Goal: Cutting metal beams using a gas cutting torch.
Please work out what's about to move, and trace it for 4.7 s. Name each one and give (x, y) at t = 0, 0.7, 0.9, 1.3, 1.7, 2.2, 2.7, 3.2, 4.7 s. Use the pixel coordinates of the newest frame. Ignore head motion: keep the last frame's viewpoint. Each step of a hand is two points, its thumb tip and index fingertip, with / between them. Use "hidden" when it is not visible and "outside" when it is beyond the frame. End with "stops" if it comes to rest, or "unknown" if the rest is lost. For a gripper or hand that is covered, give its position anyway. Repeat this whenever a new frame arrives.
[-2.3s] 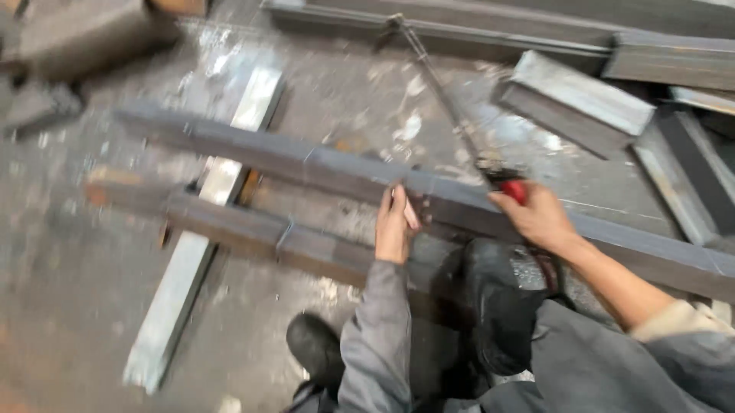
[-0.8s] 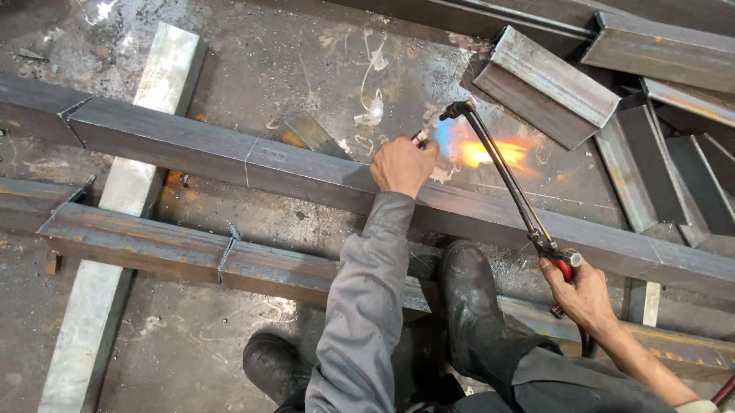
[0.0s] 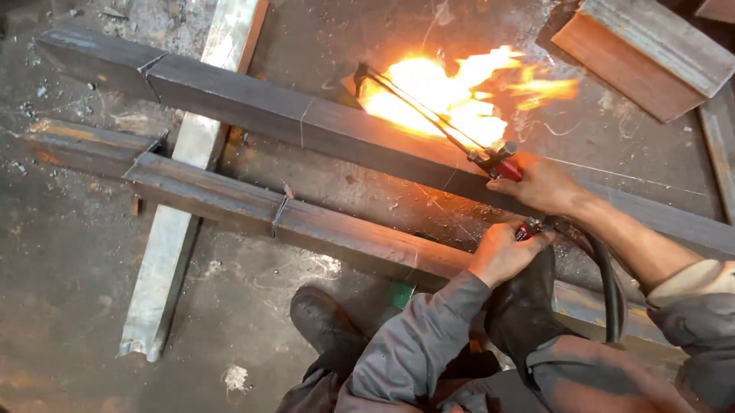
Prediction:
gas cutting torch with red handle: (482, 158) (489, 156) (490, 157) (488, 155) (492, 157) (495, 158) (499, 161) (502, 156) (521, 142)
left hand: (553, 237)/(537, 240) (548, 239)/(527, 243) (550, 239)/(526, 241) (548, 239)/(530, 240) (548, 238)/(527, 239) (550, 241)/(526, 242) (482, 296)/(467, 286) outside (560, 230)/(529, 232)
right hand: (490, 186)/(502, 172) (497, 181)/(503, 185) (495, 185)/(502, 186) (494, 183)/(503, 179) (491, 187)/(504, 181) (497, 184)/(509, 179) (499, 191)/(512, 184) (505, 187)/(521, 179) (516, 170)/(529, 181)

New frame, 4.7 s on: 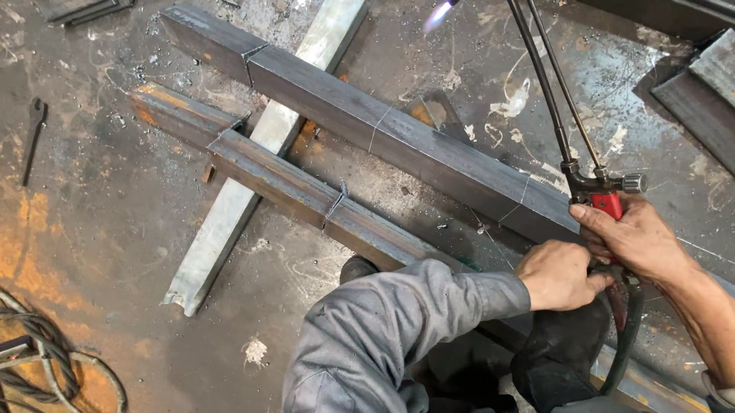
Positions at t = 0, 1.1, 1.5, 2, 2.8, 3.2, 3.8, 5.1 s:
gas cutting torch with red handle: (587, 179) (587, 184) (561, 181) (542, 159) (533, 154) stops
left hand: (610, 285)/(574, 277) (603, 239)/(578, 217) (614, 203)/(609, 173) (588, 163)/(579, 142) (588, 154)/(576, 135) stops
right hand: (574, 209)/(586, 224) (577, 214)/(590, 232) (587, 234)/(593, 243) (602, 228)/(600, 211) (603, 219)/(596, 204) (604, 219)/(595, 206) (602, 220)/(596, 210) (603, 225)/(595, 214)

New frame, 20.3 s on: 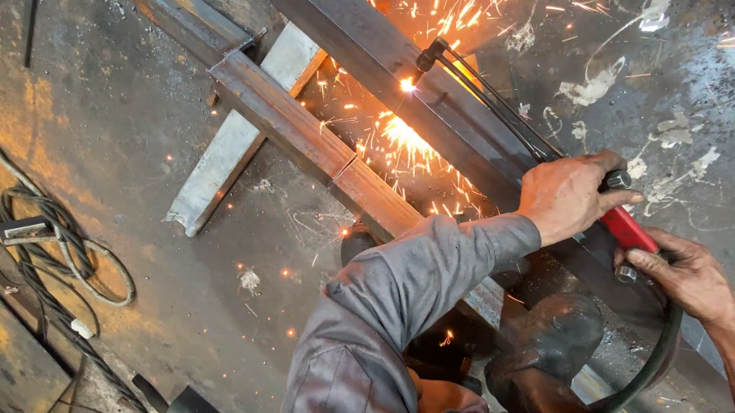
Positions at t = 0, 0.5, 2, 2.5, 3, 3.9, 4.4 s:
gas cutting torch with red handle: (560, 162) (562, 162) hidden (550, 206) (580, 165) (517, 213) (519, 202)
left hand: (641, 203)/(617, 166) (646, 204)/(620, 165) (672, 302)/(675, 266) (603, 301)/(580, 268) (532, 288)/(513, 260) (510, 253)/(506, 233) (510, 245)/(510, 228)

